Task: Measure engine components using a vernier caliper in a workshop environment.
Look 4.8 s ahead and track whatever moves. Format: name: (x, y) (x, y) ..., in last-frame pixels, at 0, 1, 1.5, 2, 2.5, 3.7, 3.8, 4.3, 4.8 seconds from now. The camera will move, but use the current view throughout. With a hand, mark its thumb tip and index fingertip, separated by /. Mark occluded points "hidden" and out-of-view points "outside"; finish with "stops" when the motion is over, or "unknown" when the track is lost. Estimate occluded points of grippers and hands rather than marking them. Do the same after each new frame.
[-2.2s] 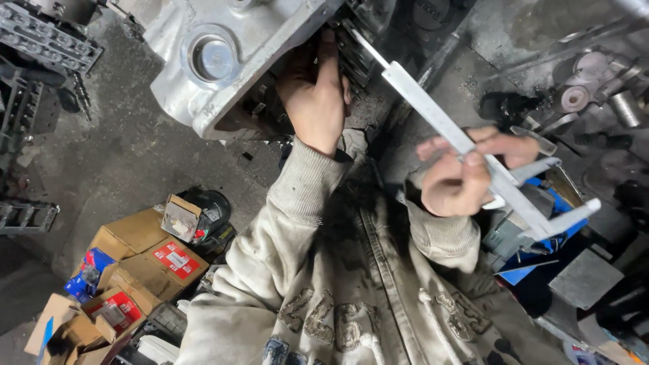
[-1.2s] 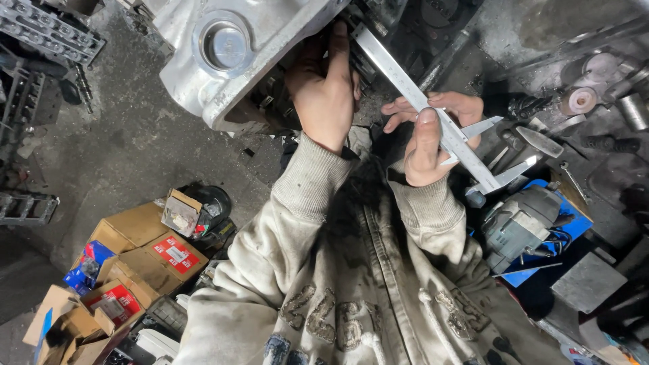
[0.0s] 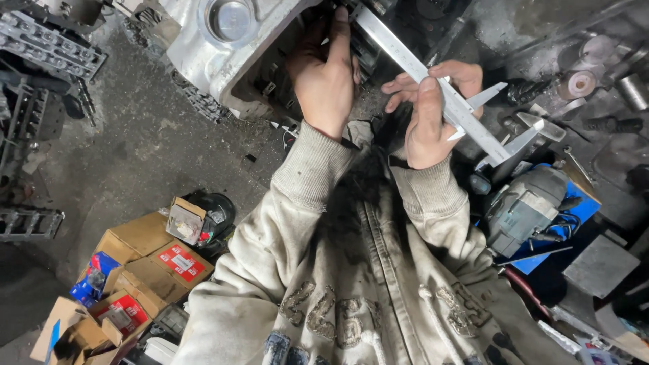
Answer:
silver vernier caliper: (434, 88) (435, 78) (436, 84) (439, 85) (439, 84) (436, 84) (440, 87) (430, 134) (409, 111)
left hand: (340, 20)/(357, 52) (346, 16)/(363, 21) (349, 16)/(361, 26) (346, 15)/(359, 29) (345, 17)/(360, 34) (344, 14)/(358, 40) (345, 20)/(361, 41) (342, 100)/(342, 95) (341, 57)/(355, 71)
right hand: (431, 80)/(440, 72) (438, 77)/(443, 64) (435, 77)/(440, 63) (435, 76)/(439, 61) (435, 76)/(439, 63) (434, 74)/(438, 61) (438, 81)/(443, 67) (432, 127)/(433, 120) (410, 106)/(410, 97)

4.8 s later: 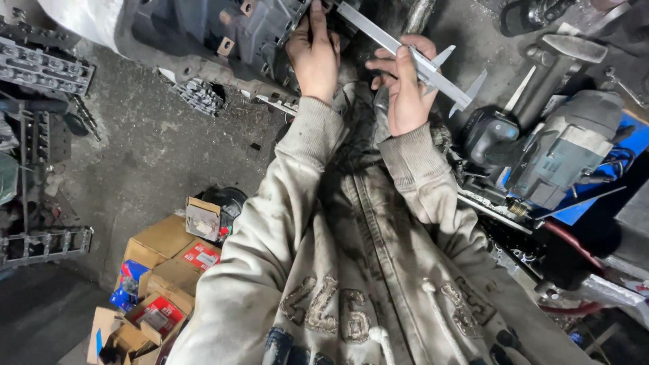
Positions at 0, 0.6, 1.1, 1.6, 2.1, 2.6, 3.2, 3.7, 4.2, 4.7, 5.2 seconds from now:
silver vernier caliper: (406, 56) (399, 52) (400, 53) (395, 52) (396, 52) (408, 57) (410, 42) stops
left hand: (314, 5)/(335, 21) (316, 8)/(334, 23) (318, 7)/(336, 26) (314, 7)/(330, 24) (314, 8)/(331, 19) (327, 25)/(338, 35) outside/(344, 19) outside/(345, 16) (333, 7)/(342, 30) stops
right hand: (405, 50)/(404, 39) (398, 47)/(396, 37) (397, 47)/(397, 39) (393, 47)/(390, 39) (393, 48)/(391, 40) (408, 51)/(404, 44) (413, 40)/(407, 25) (407, 37)/(403, 23) stops

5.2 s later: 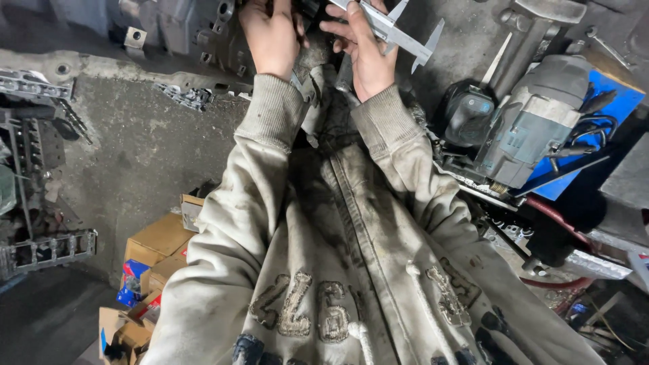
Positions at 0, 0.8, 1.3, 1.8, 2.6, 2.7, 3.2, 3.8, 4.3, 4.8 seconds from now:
silver vernier caliper: (361, 10) (357, 11) (359, 13) (359, 13) (360, 11) (359, 12) (386, 52) (362, 26) (347, 30) (344, 29)
left hand: outside/(291, 5) outside/(287, 10) outside/(289, 2) outside/(289, 6) outside/(288, 4) outside/(288, 5) (271, 40)/(272, 47) outside/(272, 4) outside outside/(269, 11)
right hand: (356, 11)/outside (354, 11)/outside (354, 13)/outside (354, 13)/outside (355, 12)/outside (355, 11)/outside (387, 46)/(374, 35) (360, 23)/(351, 9) (351, 21)/(339, 10) (348, 23)/(336, 13)

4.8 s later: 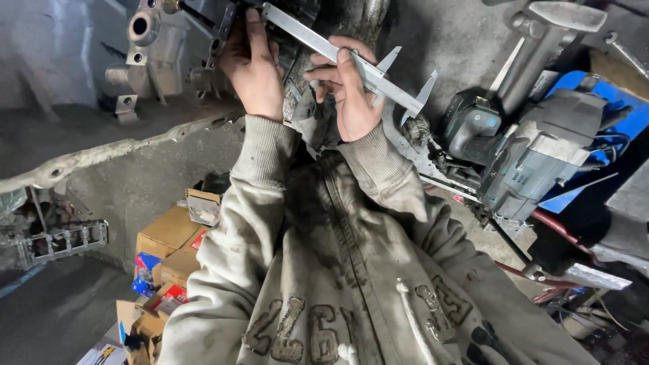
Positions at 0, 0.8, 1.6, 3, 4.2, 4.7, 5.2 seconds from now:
silver vernier caliper: (345, 58) (344, 60) (345, 61) (358, 67) (334, 82) stops
left hand: (251, 19)/(266, 36) (250, 14)/(271, 38) (253, 14)/(275, 34) (262, 23)/(283, 36) (223, 31)/(242, 37) (223, 32)/(237, 27) (224, 31)/(240, 29)
right hand: (348, 54)/(337, 41) (345, 57)/(333, 43) (347, 56)/(336, 41) (361, 63)/(350, 49) (336, 78)/(327, 59) stops

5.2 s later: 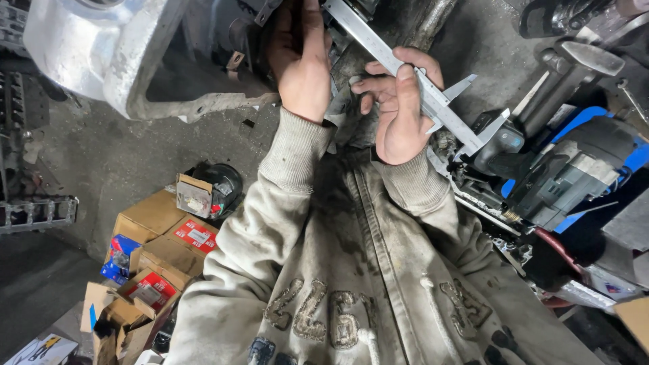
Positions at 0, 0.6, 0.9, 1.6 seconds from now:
silver vernier caliper: (406, 75) (408, 75) (414, 77) (412, 88)
left hand: (311, 8)/(323, 9) (313, 10)/(326, 10) (316, 28)/(330, 27) (317, 27)/(330, 31)
right hand: (412, 72)/(402, 53) (412, 71)/(402, 52) (421, 75)/(412, 57) (415, 85)/(406, 66)

